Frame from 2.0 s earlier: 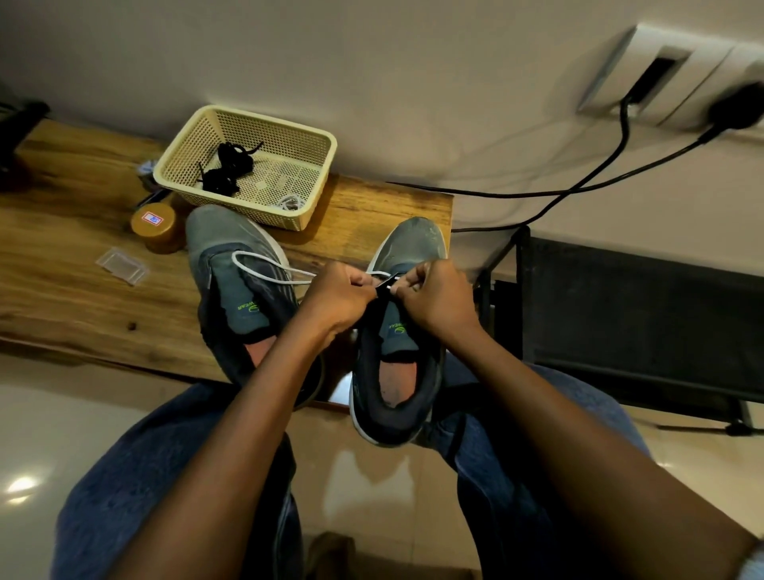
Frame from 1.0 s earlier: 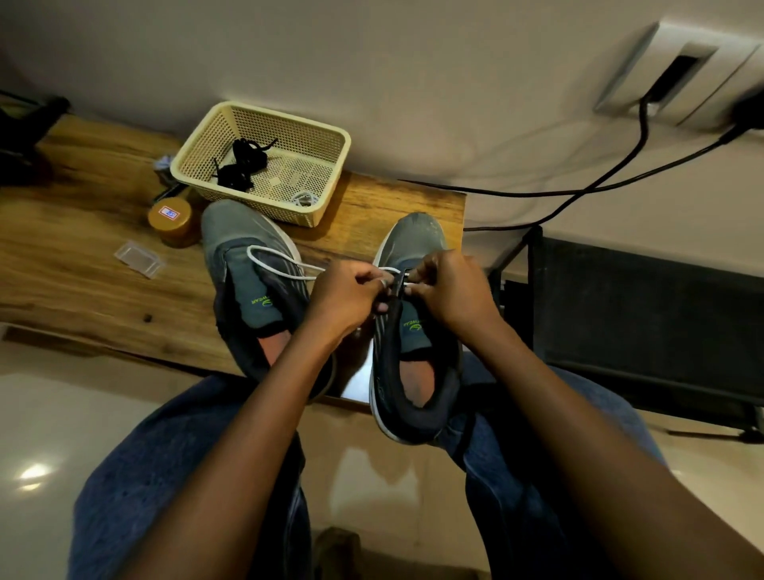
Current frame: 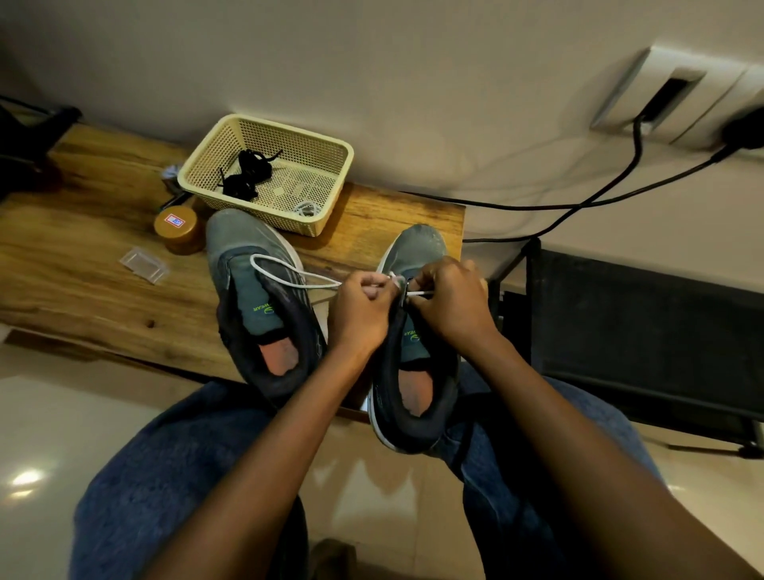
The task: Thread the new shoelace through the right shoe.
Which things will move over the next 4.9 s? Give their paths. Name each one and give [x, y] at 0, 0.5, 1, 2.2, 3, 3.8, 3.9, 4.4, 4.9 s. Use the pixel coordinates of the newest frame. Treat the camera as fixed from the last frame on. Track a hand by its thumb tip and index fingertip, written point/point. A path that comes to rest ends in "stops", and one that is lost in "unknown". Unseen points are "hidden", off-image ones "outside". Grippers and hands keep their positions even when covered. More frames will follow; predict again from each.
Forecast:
white shoelace: [389, 280] [392, 283] [387, 279] [378, 277] [331, 240] [379, 267] [380, 269] [394, 285] [324, 303]
left hand: [391, 277]/[390, 280] [392, 283]/[396, 289] [377, 269]/[380, 280] [362, 256]/[362, 258] [254, 220]/[214, 192] [292, 175]/[297, 166] [292, 169]/[295, 163] [377, 214]/[376, 217] [436, 281]/[433, 286]
right hand: [409, 291]/[412, 292] [413, 314]/[453, 295] [414, 315]/[460, 287] [412, 313]/[460, 280] [367, 242]/[374, 249] [410, 293]/[435, 308] [408, 300]/[433, 312] [422, 304]/[445, 319] [455, 312]/[436, 303]

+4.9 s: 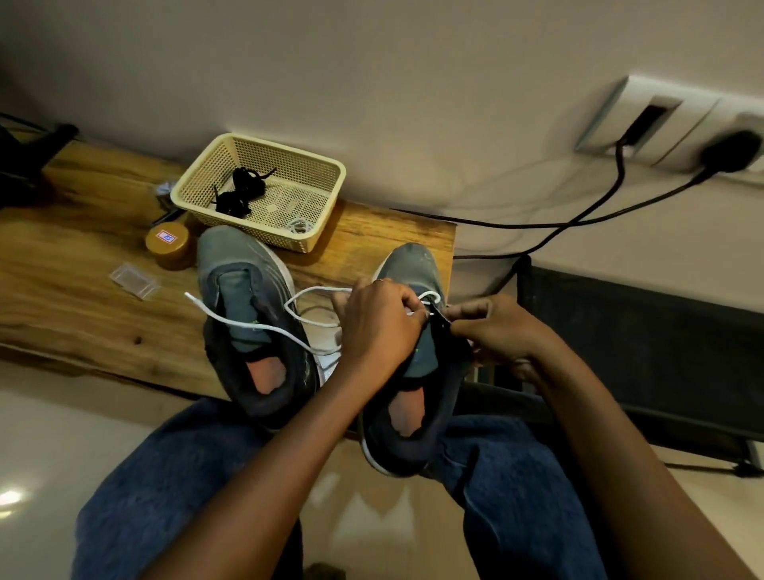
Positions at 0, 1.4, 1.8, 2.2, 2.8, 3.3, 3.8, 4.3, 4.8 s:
white shoelace: [313, 321] [329, 344] [417, 311] [419, 305] [417, 305] [417, 305] [416, 305] [407, 307] [380, 312]
left hand: [425, 299]/[422, 303] [426, 302]/[427, 300] [431, 306]/[427, 296] [421, 306]/[412, 272] [406, 309]/[374, 262] [409, 308]/[382, 267] [409, 308]/[381, 270] [399, 323]/[380, 329] [373, 317]/[372, 327]
right hand: [443, 330]/[425, 321] [443, 308]/[443, 313] [433, 304]/[440, 307] [435, 303]/[439, 316] [452, 287]/[451, 297] [486, 257]/[484, 260] [547, 222]/[550, 225] [492, 211]/[469, 217] [375, 318]/[376, 314]

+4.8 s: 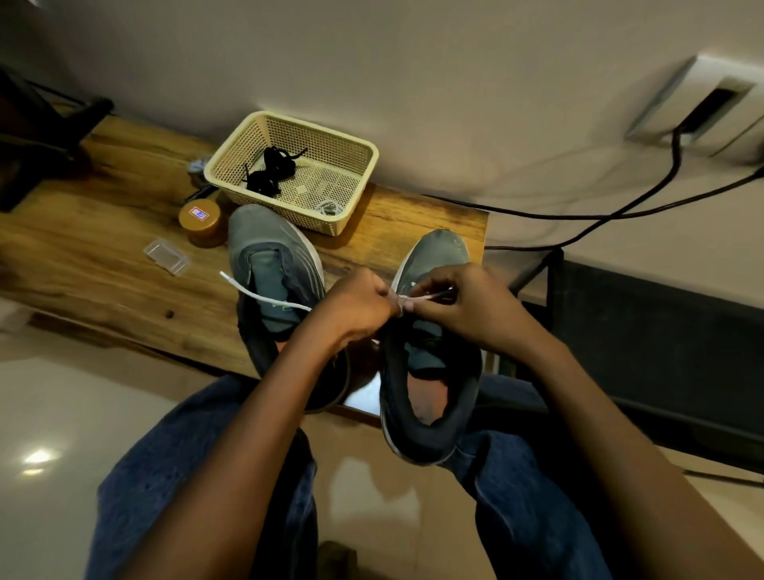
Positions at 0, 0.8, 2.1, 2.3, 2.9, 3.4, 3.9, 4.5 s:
white shoelace: [412, 298] [419, 297] [422, 290] [425, 290] [428, 294] [424, 293] [410, 294] [383, 303]
left hand: [403, 303]/[401, 313] [402, 308]/[406, 314] [398, 303]/[411, 310] [403, 300]/[409, 305] [394, 286]/[397, 293] [391, 266]/[386, 268] [347, 250]/[351, 235] [372, 241]/[365, 260]
right hand: [407, 304]/[407, 300] [422, 309]/[419, 295] [417, 310]/[422, 316] [420, 307]/[424, 310] [441, 316]/[446, 283] [440, 317]/[472, 266] [430, 275]/[456, 255] [396, 270]/[409, 284]

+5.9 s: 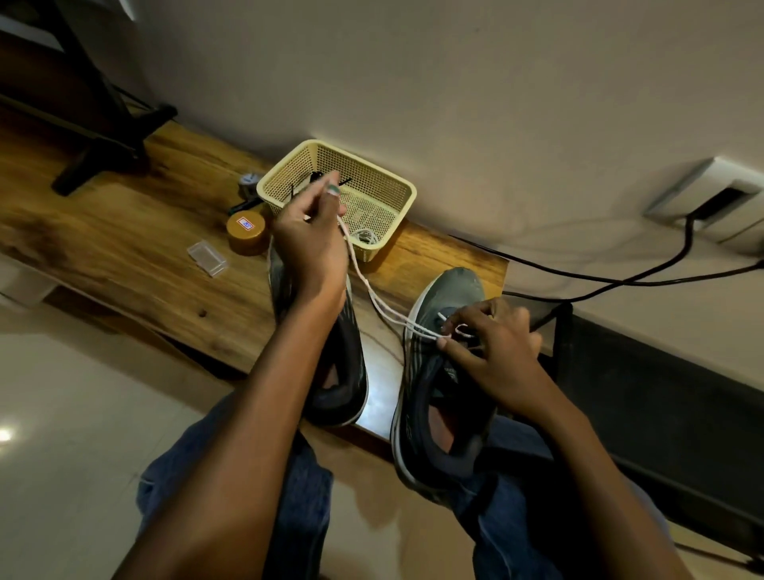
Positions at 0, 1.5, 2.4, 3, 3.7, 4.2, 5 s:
white shoelace: [406, 322] [482, 331] [478, 324] [483, 343] [484, 334] [479, 331] [470, 333]
left hand: [328, 192]/[327, 176] [486, 341]/[478, 349] [496, 348]/[491, 338] [495, 346]/[497, 333] [495, 346]/[477, 334] [484, 338]/[478, 335] [477, 350]/[464, 312]
right hand: [435, 338]/[440, 331] [495, 363]/[492, 364] [492, 364]/[486, 365] [498, 353]/[491, 361] [490, 350]/[489, 355] [487, 352]/[487, 356] [488, 343]/[485, 351]

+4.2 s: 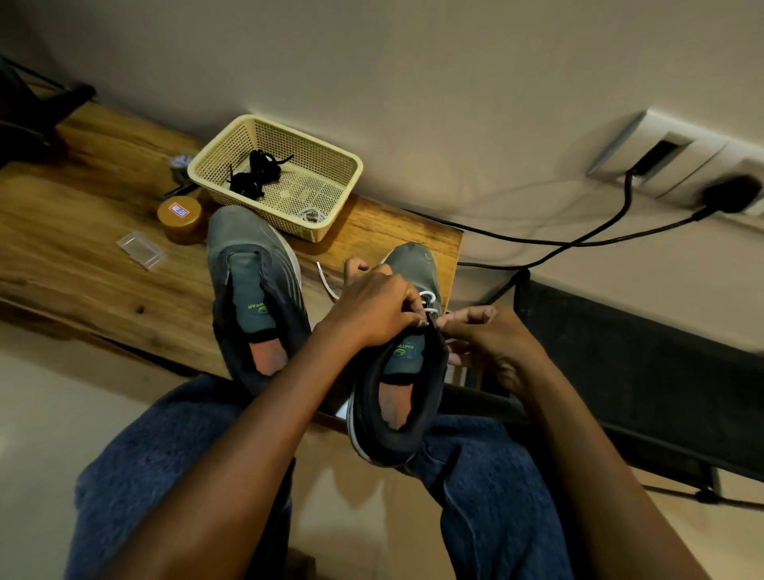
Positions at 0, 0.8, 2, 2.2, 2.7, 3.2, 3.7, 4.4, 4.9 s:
white shoelace: [427, 304] [418, 306] [412, 304] [413, 304] [400, 301] [389, 297] [392, 295] [391, 300] [386, 303]
left hand: [433, 310]/[428, 308] [426, 323]/[411, 286] [407, 320]/[349, 276] [410, 318]/[354, 281] [384, 328]/[366, 333] [360, 323]/[366, 323] [360, 321]/[366, 328] [358, 328]/[368, 331] [357, 330]/[364, 331]
right hand: [436, 324]/[436, 328] [437, 315]/[434, 323] [554, 248]/[560, 247] [592, 233]/[589, 236] [427, 267]/[425, 275] [384, 328]/[381, 326] [381, 322]/[382, 324] [376, 332]/[380, 336] [374, 333]/[382, 333]

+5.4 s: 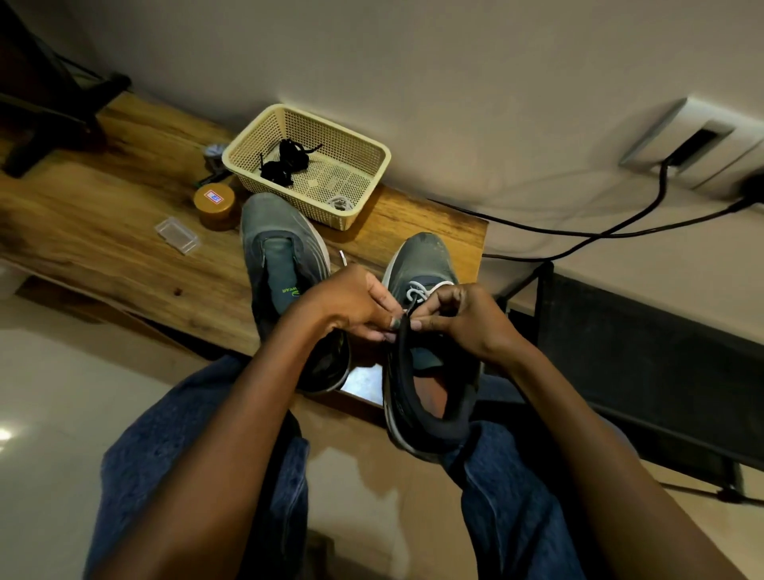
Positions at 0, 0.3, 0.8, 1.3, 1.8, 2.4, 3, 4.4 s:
grey sneaker: [430, 347] [427, 348] [421, 348] [409, 333] [411, 332] [413, 333] [416, 332] [421, 338]
white shoelace: [420, 292] [419, 295] [422, 289] [410, 294] [413, 292] [410, 291] [425, 289] [441, 290]
left hand: [395, 323]/[400, 321] [396, 328]/[398, 329] [401, 314]/[409, 305] [333, 265]/[348, 263] [380, 297]/[371, 297] [375, 277]/[357, 284] [431, 236]/[429, 246] [443, 298]/[439, 297]
right hand: [411, 327]/[413, 324] [414, 326]/[415, 325] [416, 318]/[430, 309] [440, 328]/[457, 280] [441, 322]/[457, 279] [442, 323]/[459, 280] [438, 326]/[452, 284] [467, 315]/[458, 316]

